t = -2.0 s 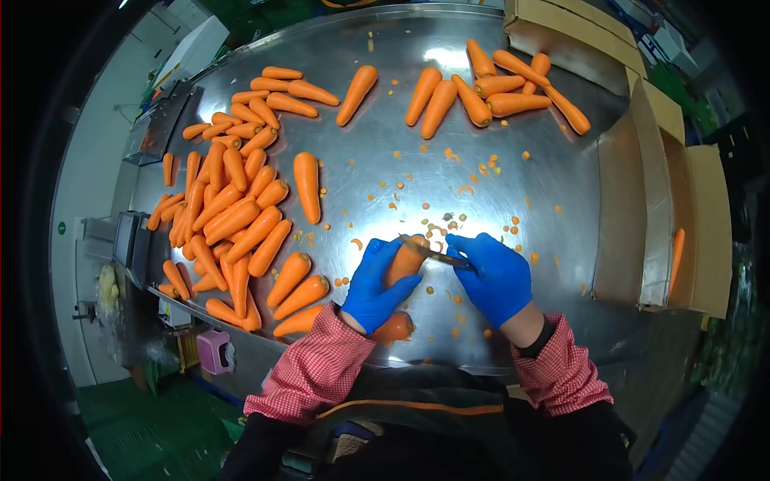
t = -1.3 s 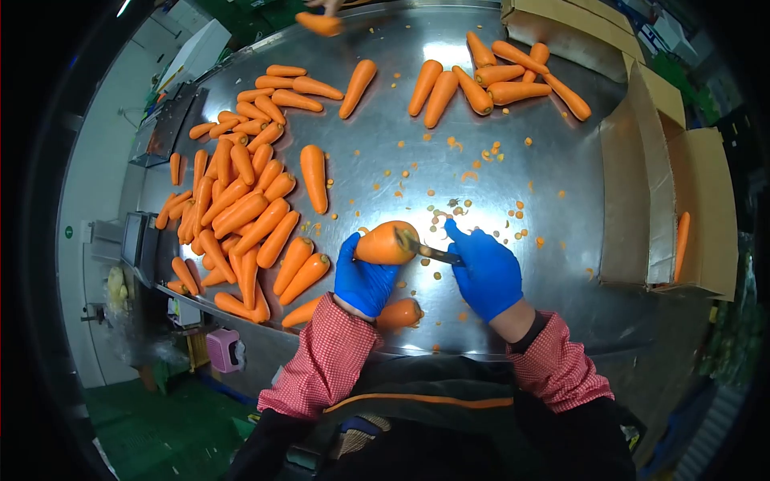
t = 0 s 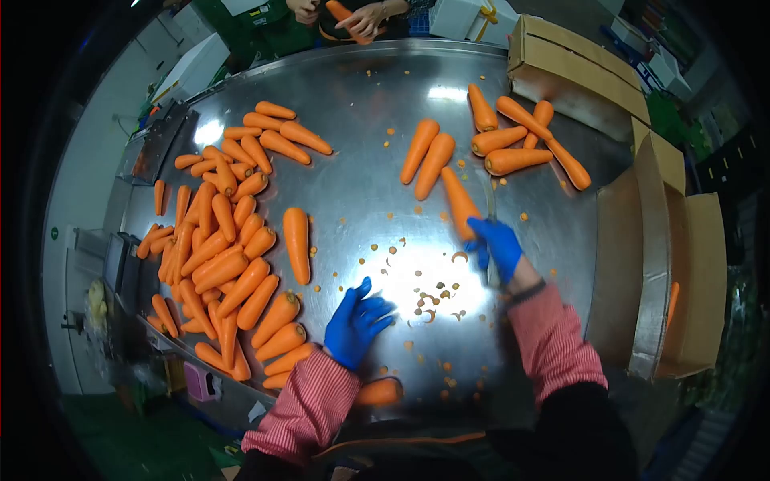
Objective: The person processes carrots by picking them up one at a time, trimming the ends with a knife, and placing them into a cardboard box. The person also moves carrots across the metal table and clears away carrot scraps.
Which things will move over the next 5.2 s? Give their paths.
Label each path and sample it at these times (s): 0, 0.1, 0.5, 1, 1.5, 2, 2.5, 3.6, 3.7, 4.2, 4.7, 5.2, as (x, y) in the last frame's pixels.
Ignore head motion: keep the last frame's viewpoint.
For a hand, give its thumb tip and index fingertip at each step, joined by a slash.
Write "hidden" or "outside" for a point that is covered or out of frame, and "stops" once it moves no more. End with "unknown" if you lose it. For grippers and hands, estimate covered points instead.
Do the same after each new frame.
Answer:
curved knife: (491, 216) (480, 246) (435, 334) (453, 300) (420, 303) (487, 177) (459, 238) (462, 311) (447, 323) (419, 320) (470, 310) (597, 291)
carrot: (461, 204) (444, 248) (405, 333) (371, 346) (380, 334) (252, 286) (270, 265) stops
carrot: (516, 160) (516, 160) (516, 160) (516, 160) (516, 160) (521, 160) (484, 212) (375, 352) (368, 348) (370, 352) (419, 341) (684, 295)
left hand: (352, 292)/(371, 286) (380, 283)/(398, 278) (416, 345)/(405, 314) (371, 340)/(367, 312) (346, 321)/(379, 317) (241, 314)/(264, 302) (360, 280)/(393, 283) (387, 361)/(375, 325) (351, 327)/(360, 310) (343, 328)/(363, 323) (363, 319)/(394, 309) (417, 335)/(435, 329)
right hand: (472, 221)/(471, 231) (465, 270)/(460, 280) (453, 340)/(453, 321) (470, 323)/(467, 308) (443, 322)/(442, 298) (501, 191)/(510, 157) (484, 240)/(484, 195) (476, 332)/(475, 314) (460, 343)/(462, 321) (446, 328)/(449, 301) (442, 350)/(444, 319) (569, 307)/(559, 290)

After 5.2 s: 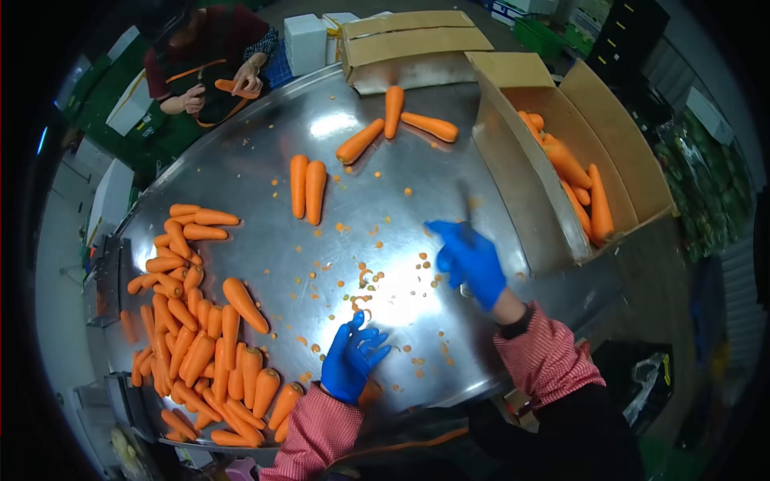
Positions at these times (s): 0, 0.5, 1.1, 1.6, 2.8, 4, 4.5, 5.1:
curved knife: (467, 210) hidden hidden (384, 287) (368, 304) (333, 165) (321, 238) (342, 336)
carrot: (431, 126) (426, 124) (442, 125) (366, 296) (323, 339) (206, 376) stops
carrot: (359, 142) (359, 142) (359, 142) (359, 142) (359, 142) (358, 138) (333, 218) (335, 342)
left hand: (342, 327)/(360, 318) (315, 314)/(329, 308) (334, 319)/(349, 313) (337, 289)/(350, 282) (288, 336)/(297, 323) (249, 361)/(258, 349) (298, 308)/(324, 299) (351, 358)/(330, 331)
right hand: (443, 237)/(434, 230) (439, 132)/(450, 112) (437, 143)/(454, 134) (385, 311)/(382, 306) (382, 318)/(370, 301) (348, 168)/(338, 137) (343, 234)/(320, 203) (368, 329)/(350, 313)

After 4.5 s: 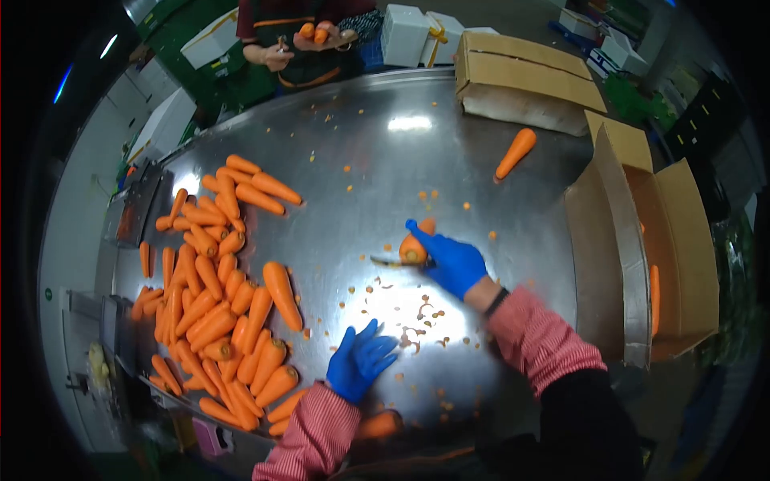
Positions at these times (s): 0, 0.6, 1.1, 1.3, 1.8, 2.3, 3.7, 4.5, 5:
curved knife: (399, 263) (402, 383) (428, 353) (411, 378) (377, 404) (423, 376) (586, 351) (358, 362) (284, 350)
carrot: (416, 243) (385, 379) (368, 405) (360, 402) (360, 398) (378, 391) (684, 298) hidden hidden
carrot: (377, 424) (377, 424) (377, 424) (377, 424) (377, 424) (377, 424) hidden (348, 421) (304, 389)
carrot: (280, 427) (280, 427) (280, 427) (280, 427) (280, 427) (280, 427) (280, 427) (288, 430) (261, 414)
left hand: (350, 328)/(378, 324) (397, 400)/(382, 365) (383, 421)/(368, 385) (370, 405)/(347, 366) (331, 384)/(359, 373) (346, 379)/(378, 368) (396, 392)/(407, 392) (313, 435)/(296, 406) (279, 420)/(267, 388)
right hand: (423, 266)/(411, 226) (432, 382)/(421, 365) (448, 367)/(443, 352) (434, 384)/(425, 366) (411, 395)/(395, 375) (436, 367)/(430, 345) (565, 356)/(542, 336) (365, 428)/(364, 394) (283, 376)/(295, 331)

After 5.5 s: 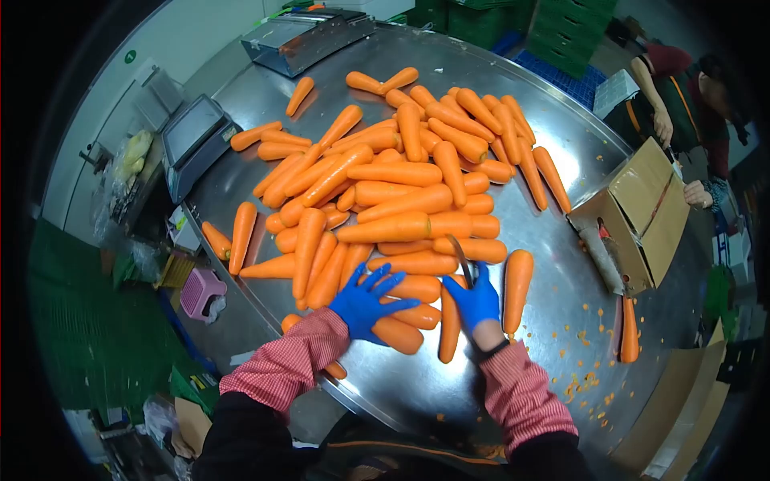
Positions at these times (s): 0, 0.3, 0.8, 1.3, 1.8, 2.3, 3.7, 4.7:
curved knife: (463, 262) (472, 257) (481, 291) (559, 350) (617, 396) (624, 418) (612, 419) (606, 415)
carrot: (415, 262) (412, 229) stops
carrot: (472, 249) (469, 225) stops
carrot: (629, 331) (629, 331) (629, 331) (627, 328) (587, 395) (577, 403) (572, 407) (559, 413)
carrot: (451, 319) (434, 286) stops
carrot: (395, 332) (377, 293) stops
carrot: (413, 314) (396, 276) (387, 270) stops
carrot: (410, 287) (397, 251) stops
left hand: (390, 343)/(414, 302) (374, 306)/(396, 262) (397, 335)/(401, 291) (486, 386)/(507, 375) (592, 378)/(587, 373) (585, 395)/(578, 389) (596, 421)/(595, 387) (580, 426)/(582, 397)
right hand: (445, 282)/(480, 256) (461, 269)/(481, 247) (492, 305)/(496, 294) (626, 351)/(639, 346) (615, 406)/(588, 405) (624, 428)/(606, 418) (599, 432)/(584, 432) (601, 427)/(603, 414)

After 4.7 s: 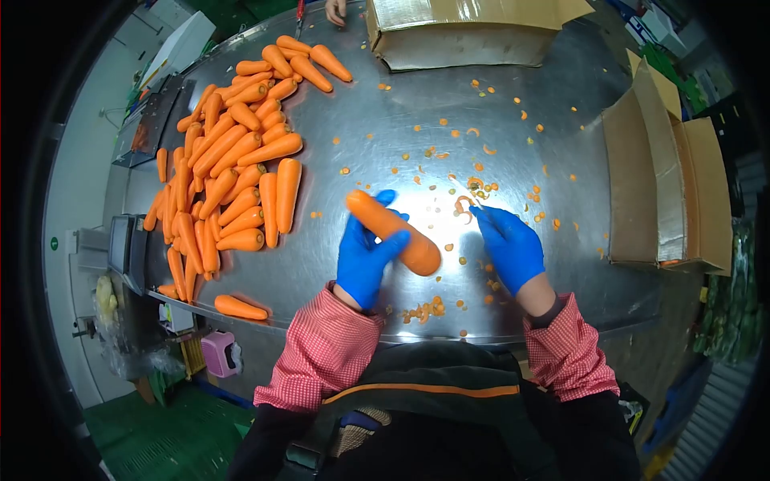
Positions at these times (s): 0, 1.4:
curved knife: (478, 206) (406, 218)
carrot: (395, 233) (369, 220)
left hand: (403, 232)/(386, 200) (376, 236)/(391, 208)
right hand: (481, 222)/(479, 208) (393, 242)/(393, 276)

